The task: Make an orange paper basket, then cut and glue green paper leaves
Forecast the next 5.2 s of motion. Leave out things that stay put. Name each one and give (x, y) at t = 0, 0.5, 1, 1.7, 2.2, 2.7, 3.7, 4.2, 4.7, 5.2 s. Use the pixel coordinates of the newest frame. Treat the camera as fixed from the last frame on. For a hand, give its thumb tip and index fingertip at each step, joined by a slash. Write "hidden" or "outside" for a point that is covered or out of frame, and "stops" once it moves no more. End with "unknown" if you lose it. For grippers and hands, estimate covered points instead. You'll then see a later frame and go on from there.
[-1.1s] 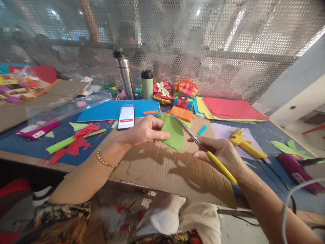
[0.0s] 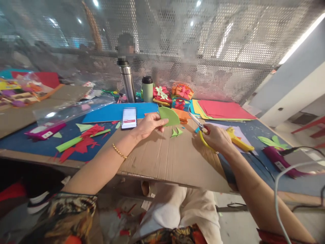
folded green paper: (169, 116) (167, 113) (176, 126) (175, 130) (174, 124) (175, 126) (182, 126) (175, 114) (170, 118) (176, 126)
scissors with yellow and red handles: (202, 129) (201, 131) (215, 138) stops
left hand: (173, 122)/(165, 124) (170, 118)/(169, 118) (177, 129)/(176, 132) (177, 130)/(172, 132) (173, 120)/(168, 124) (173, 119)/(167, 124) (179, 131)/(182, 122) (168, 112)/(170, 113) (171, 118)/(169, 114) (177, 126)/(170, 131)
right hand: (200, 132)/(202, 130) (201, 131)/(205, 129) (178, 123)/(179, 130) (182, 123)/(187, 129) (177, 122)/(179, 129) (172, 126)/(182, 134) (186, 115)/(190, 128) (183, 118)/(185, 129) (189, 112)/(186, 124) (187, 116)/(193, 126)

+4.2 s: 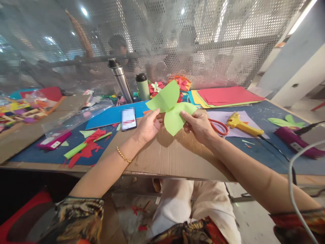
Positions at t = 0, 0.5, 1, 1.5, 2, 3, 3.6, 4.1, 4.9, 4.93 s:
folded green paper: (171, 108) (167, 113) (174, 120) (171, 115) (170, 113) (175, 121) stops
left hand: (164, 107)/(167, 108) (168, 113)/(166, 109) (175, 120)/(170, 126) (166, 110)/(167, 117) (166, 113)/(165, 116) (177, 127)/(176, 121) (176, 123)/(175, 119) (177, 123)/(175, 117) (177, 126)/(175, 117) (177, 126)/(175, 118)
right hand: (179, 110)/(185, 122) (184, 104)/(184, 117) (184, 109)/(192, 118) (186, 108)/(181, 111) (199, 96)/(189, 111) (176, 119)/(180, 121) (172, 122)/(179, 125) (173, 122)/(182, 127) stops

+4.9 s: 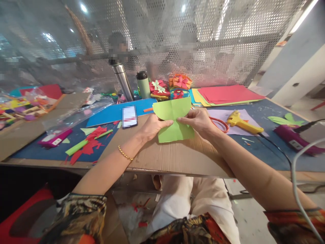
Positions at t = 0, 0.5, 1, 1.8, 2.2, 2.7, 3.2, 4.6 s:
folded green paper: (174, 120) (174, 119) (174, 119) (176, 131) (172, 123) (171, 126) (175, 118) (176, 111)
left hand: (178, 124)/(176, 115) (178, 122)/(175, 119) (177, 122)/(175, 118) (175, 121)/(170, 125) (174, 115)/(168, 119) (177, 115)/(167, 124) (172, 115)/(170, 117) (170, 111)/(168, 118)
right hand: (174, 120)/(183, 124) (174, 121)/(178, 122) (174, 121)/(178, 121) (173, 123)/(175, 123) (176, 113)/(183, 122) (173, 119)/(183, 124) (175, 117)/(180, 122) (176, 112)/(181, 124)

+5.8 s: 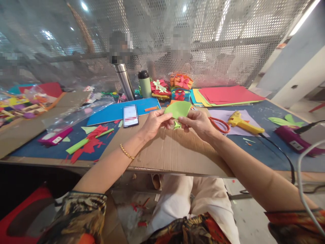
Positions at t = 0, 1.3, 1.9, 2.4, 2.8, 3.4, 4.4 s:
folded green paper: (178, 110) (161, 108) (157, 93) (162, 97) (161, 96) (172, 100) (186, 112)
scissors with yellow and red handles: (217, 124) (205, 120) (189, 121) (180, 117) (178, 117) (191, 129) (205, 132)
left hand: (176, 114)/(173, 119) (167, 116)/(168, 119) (161, 99)/(159, 108) (165, 103)/(164, 112) (165, 101)/(164, 112) (179, 107)/(174, 116) (193, 117)/(187, 123)
right hand: (175, 119)/(182, 125) (208, 120)/(209, 119) (179, 115)/(180, 124) (169, 113)/(176, 124) (166, 116)/(176, 126) (177, 126)/(182, 131) (191, 119)/(196, 132)

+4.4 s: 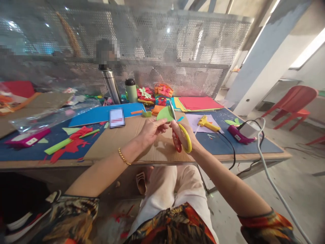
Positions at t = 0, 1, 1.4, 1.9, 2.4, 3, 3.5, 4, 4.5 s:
folded green paper: (165, 114) (164, 112) (166, 113) (151, 97) (155, 101) stops
scissors with yellow and red handles: (178, 128) (181, 102) (183, 107) (176, 116) (174, 117) (174, 117) stops
left hand: (171, 118)/(166, 123) (166, 117)/(162, 118) (171, 116)/(169, 118) (154, 99)/(152, 103) (158, 103)/(156, 107) stops
right hand: (167, 118)/(173, 130) (166, 110)/(171, 103) (168, 111)/(173, 105) (163, 114)/(167, 116) (163, 114)/(165, 119) (163, 115)/(165, 120) (163, 115)/(165, 121) (164, 116)/(167, 122) (164, 116)/(168, 123)

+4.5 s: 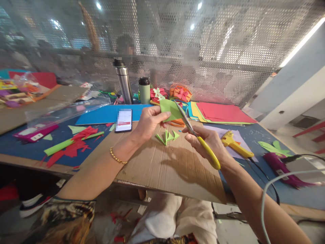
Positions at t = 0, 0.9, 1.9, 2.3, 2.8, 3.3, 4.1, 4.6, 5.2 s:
folded green paper: (171, 110) (170, 110) (170, 110) (170, 110) (170, 110) (172, 114) (174, 118) stops
left hand: (174, 114)/(170, 118) (172, 115)/(170, 116) (172, 115)/(169, 118) (172, 114)/(170, 118) (172, 115)/(167, 118) (175, 119)/(171, 120) (175, 123)/(172, 124) stops
right hand: (180, 133)/(183, 137) (181, 133)/(181, 138) (181, 135)/(181, 137) (181, 136)/(182, 138) (181, 136)/(182, 138) (180, 138)/(182, 138) (179, 140)/(182, 138) (180, 138)/(181, 138) (179, 138)/(180, 139)

